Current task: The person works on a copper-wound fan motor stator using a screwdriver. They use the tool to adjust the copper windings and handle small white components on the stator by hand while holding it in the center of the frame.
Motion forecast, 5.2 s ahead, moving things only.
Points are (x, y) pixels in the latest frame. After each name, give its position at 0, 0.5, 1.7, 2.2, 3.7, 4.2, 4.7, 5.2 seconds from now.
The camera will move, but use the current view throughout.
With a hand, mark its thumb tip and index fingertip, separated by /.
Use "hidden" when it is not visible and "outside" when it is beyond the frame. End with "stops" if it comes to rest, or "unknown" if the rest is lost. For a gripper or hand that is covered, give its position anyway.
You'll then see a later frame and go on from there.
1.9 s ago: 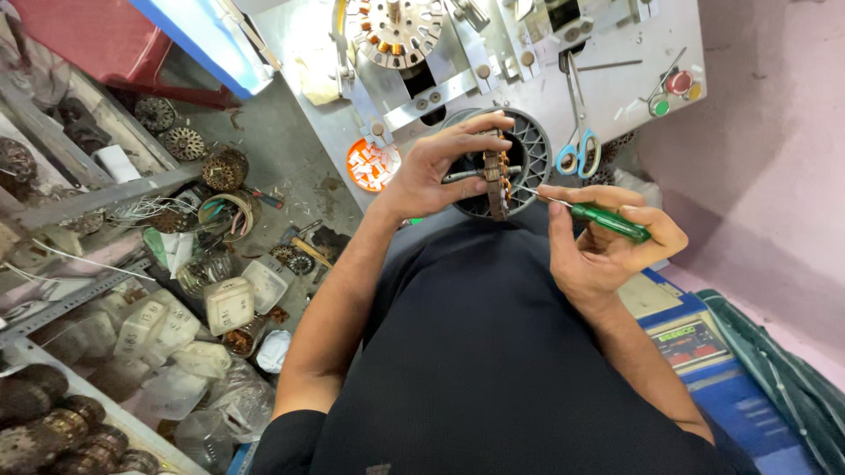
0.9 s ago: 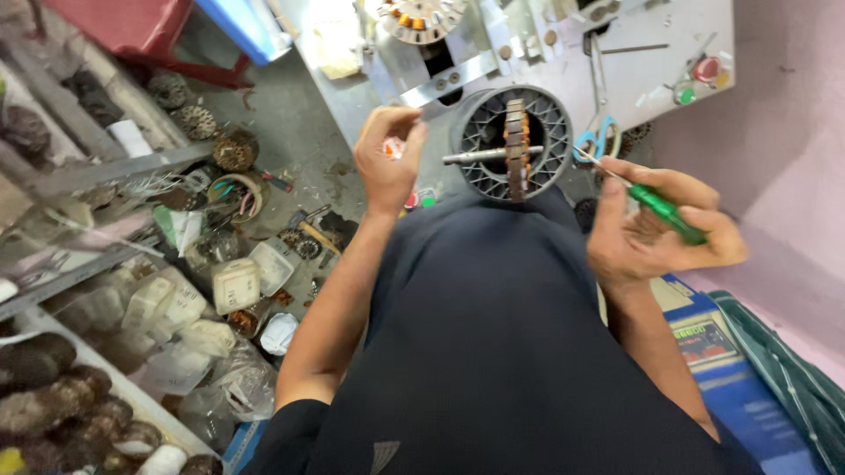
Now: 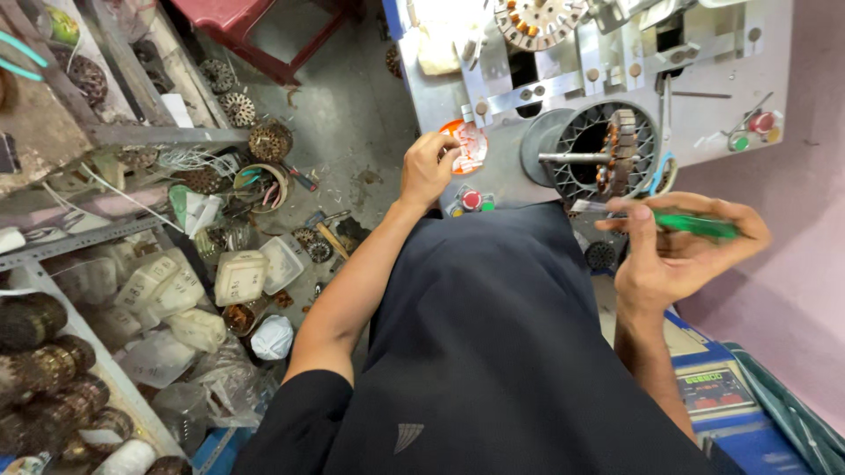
copper-wound stator with steel shaft: (619, 156) (619, 156) (619, 156) (619, 156) (603, 171) (602, 161) (603, 160) (590, 166)
green-handled screwdriver: (671, 222) (619, 220) (648, 238) (650, 226) (642, 215) (623, 203) (656, 181) (648, 167)
small white insulation piece: hidden hidden (507, 180) (594, 203) (614, 179) (613, 166) (603, 181) hidden
left hand: (457, 152)/(454, 147) (455, 155)/(450, 144) (506, 183)/(506, 173) (584, 203)/(580, 191) (591, 186)/(610, 152) (589, 172)/(609, 149) (588, 177)/(615, 145) (580, 189)/(612, 152)
right hand: (644, 206)/(704, 204) (594, 204)/(587, 187) (610, 226)/(608, 210) (597, 216)/(607, 204) (614, 184)/(629, 175) (606, 184)/(614, 172) (612, 186)/(616, 169) (603, 187)/(614, 173)

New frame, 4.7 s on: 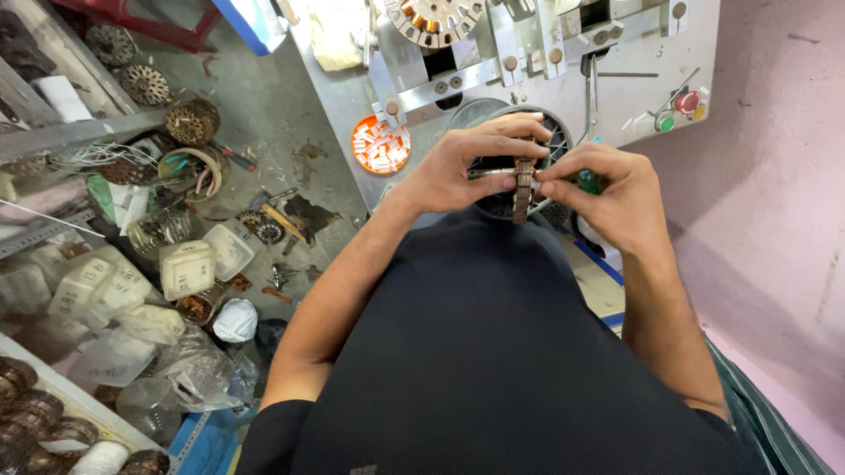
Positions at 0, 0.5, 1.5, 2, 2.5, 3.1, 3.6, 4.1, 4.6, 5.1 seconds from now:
copper-wound stator with steel shaft: (524, 178) (513, 184) (537, 193) (557, 201) (555, 203) (557, 210) (553, 212) (559, 204) stops
green-handled screwdriver: (586, 182) (580, 163) (622, 202) (592, 246) (589, 212) (610, 184) (586, 222) outside (673, 355) (591, 257)
left hand: (517, 187)/(540, 151) (512, 196)/(539, 158) (537, 230)/(553, 152) (531, 201)/(559, 162) (527, 200)/(544, 167) (529, 197)/(549, 171) (527, 194)/(548, 165) (396, 160)/(388, 148) (388, 154)/(383, 148) (505, 217)/(509, 202)
right hand: (544, 190)/(546, 172) (538, 186)/(547, 171) (587, 196)/(675, 191) (566, 224)/(639, 264) (570, 208)/(617, 227) (580, 182)/(640, 167) (562, 206)/(603, 227) outside (639, 331)/(703, 291) (539, 244)/(551, 225)

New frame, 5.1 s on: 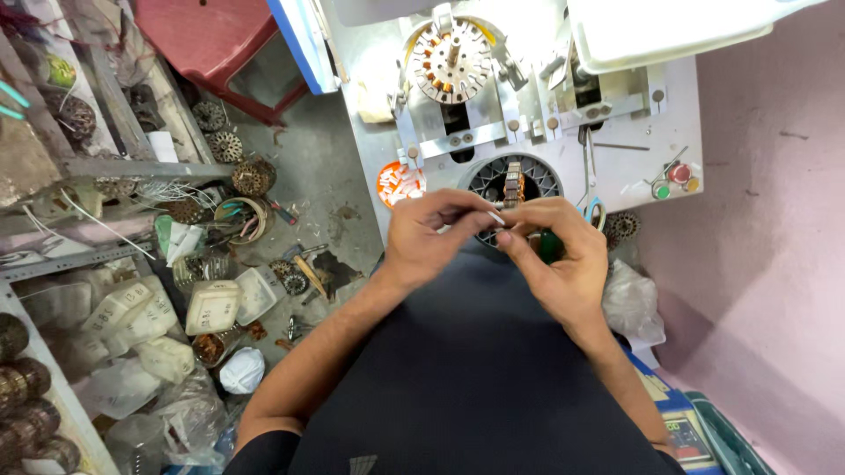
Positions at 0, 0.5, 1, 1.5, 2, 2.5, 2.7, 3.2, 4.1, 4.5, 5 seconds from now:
copper-wound stator with steel shaft: (514, 189) (514, 189) (499, 187) (502, 179) (499, 179) (495, 181) (494, 183) (492, 185) (496, 190) stops
green-handled screwdriver: (548, 245) (531, 241) (547, 235) (539, 236) (540, 229) (527, 222) (537, 208) (559, 189) (564, 188) (564, 201) (608, 186)
small white insulation piece: (496, 219) (506, 212) (515, 205) (517, 198) (510, 199) (507, 194) hidden hidden hidden hidden hidden
left hand: (480, 216)/(484, 203) (492, 225)/(498, 213) (493, 206)/(518, 168) (496, 204)/(512, 169) (496, 198)/(512, 168) (496, 194)/(508, 175) (494, 195)/(508, 175) (493, 207)/(512, 171) (498, 202)/(519, 165) (500, 199)/(516, 165) (512, 235)/(526, 153)
right hand: (505, 234)/(513, 214) (509, 226)/(511, 218) (520, 211)/(526, 203) (517, 206)/(525, 199) (515, 205)/(520, 196) (510, 203)/(509, 192) (514, 202)/(513, 190) (518, 208)/(518, 193) (527, 201)/(531, 189) (531, 199)/(534, 188) (622, 177)/(648, 161)

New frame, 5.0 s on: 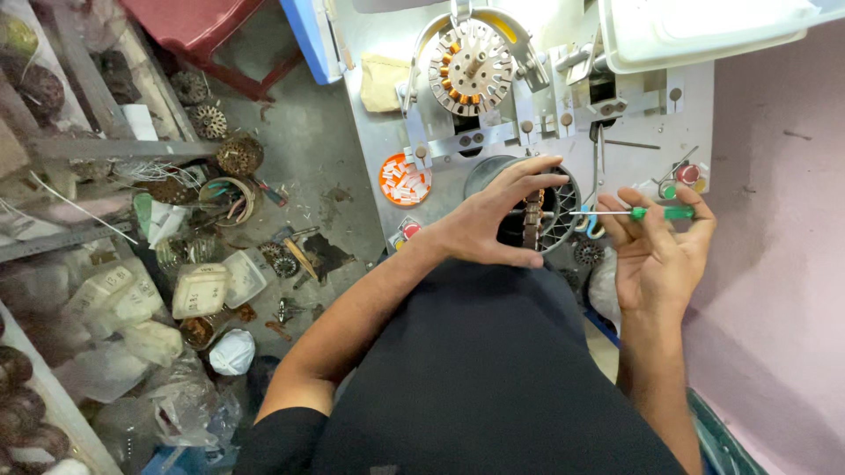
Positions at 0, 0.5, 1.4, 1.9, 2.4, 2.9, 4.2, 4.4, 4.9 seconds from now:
green-handled screwdriver: (636, 212) (626, 252) (545, 284) (562, 272) (572, 276) (583, 239) (710, 240) (675, 233) (660, 237)
left hand: (537, 261)/(561, 178) (540, 265)/(559, 188) (528, 237)/(550, 208) (529, 232)/(554, 198) (527, 233)/(550, 202) (527, 230)/(553, 202) (435, 176)/(429, 170) (408, 172)/(403, 164) (411, 180)/(409, 176)
right hand: (654, 207)/(681, 190) (592, 246)/(688, 252) (541, 277)/(553, 280) (547, 251)/(580, 287) (556, 253)/(600, 291) (566, 237)/(612, 234) (668, 227)/(772, 236) (646, 226)/(722, 224) (630, 225)/(698, 220)

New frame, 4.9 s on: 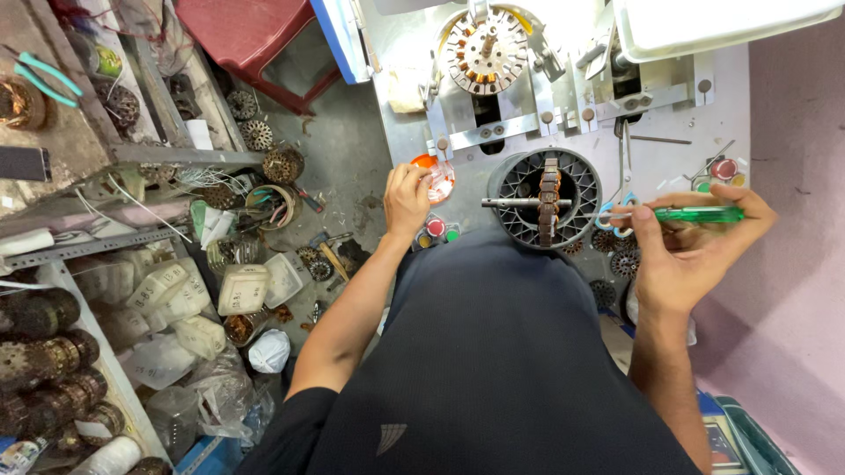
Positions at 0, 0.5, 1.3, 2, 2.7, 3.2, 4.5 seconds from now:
green-handled screwdriver: (673, 214) (575, 250) (585, 252) (599, 249) (595, 239) (576, 237) (602, 196)
small white insulation piece: hidden (529, 224) (542, 231) (568, 214) (567, 208) hidden hidden
left hand: (430, 177)/(427, 173) (524, 231)/(522, 217) (532, 234)/(535, 220) (542, 210)/(575, 169) (548, 208)/(568, 179) (545, 203)/(564, 181) (540, 223)/(564, 183)
right hand: (641, 204)/(711, 194) (535, 229)/(539, 217) (549, 236)/(557, 227) (573, 221)/(582, 213) (572, 215)/(581, 208) (565, 216)/(566, 207) (564, 219)/(567, 206)

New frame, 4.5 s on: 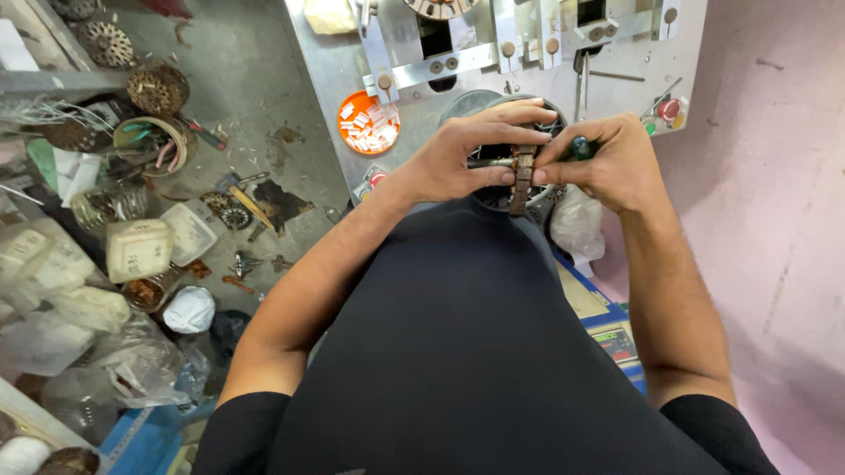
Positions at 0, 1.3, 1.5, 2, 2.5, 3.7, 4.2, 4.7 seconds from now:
copper-wound stator with steel shaft: (523, 168) (524, 167) (530, 167) (529, 180) (531, 184) (533, 184) stops
green-handled screwdriver: (580, 149) (619, 170) (610, 196) (612, 188) (581, 201) (624, 203) (601, 242) (593, 238)
left hand: (517, 185)/(544, 138) (533, 218)/(544, 119) (537, 214)/(555, 137) (530, 226)/(562, 133) (536, 233)/(564, 139) (516, 191)/(554, 148) (531, 194)/(562, 146) (530, 192)/(548, 162)
right hand: (538, 176)/(542, 160) (643, 166)/(660, 159) (588, 193)/(662, 181) (578, 190)/(669, 165) (557, 196)/(620, 195) (599, 201)/(668, 190) (567, 220)/(654, 258) (569, 215)/(623, 245)

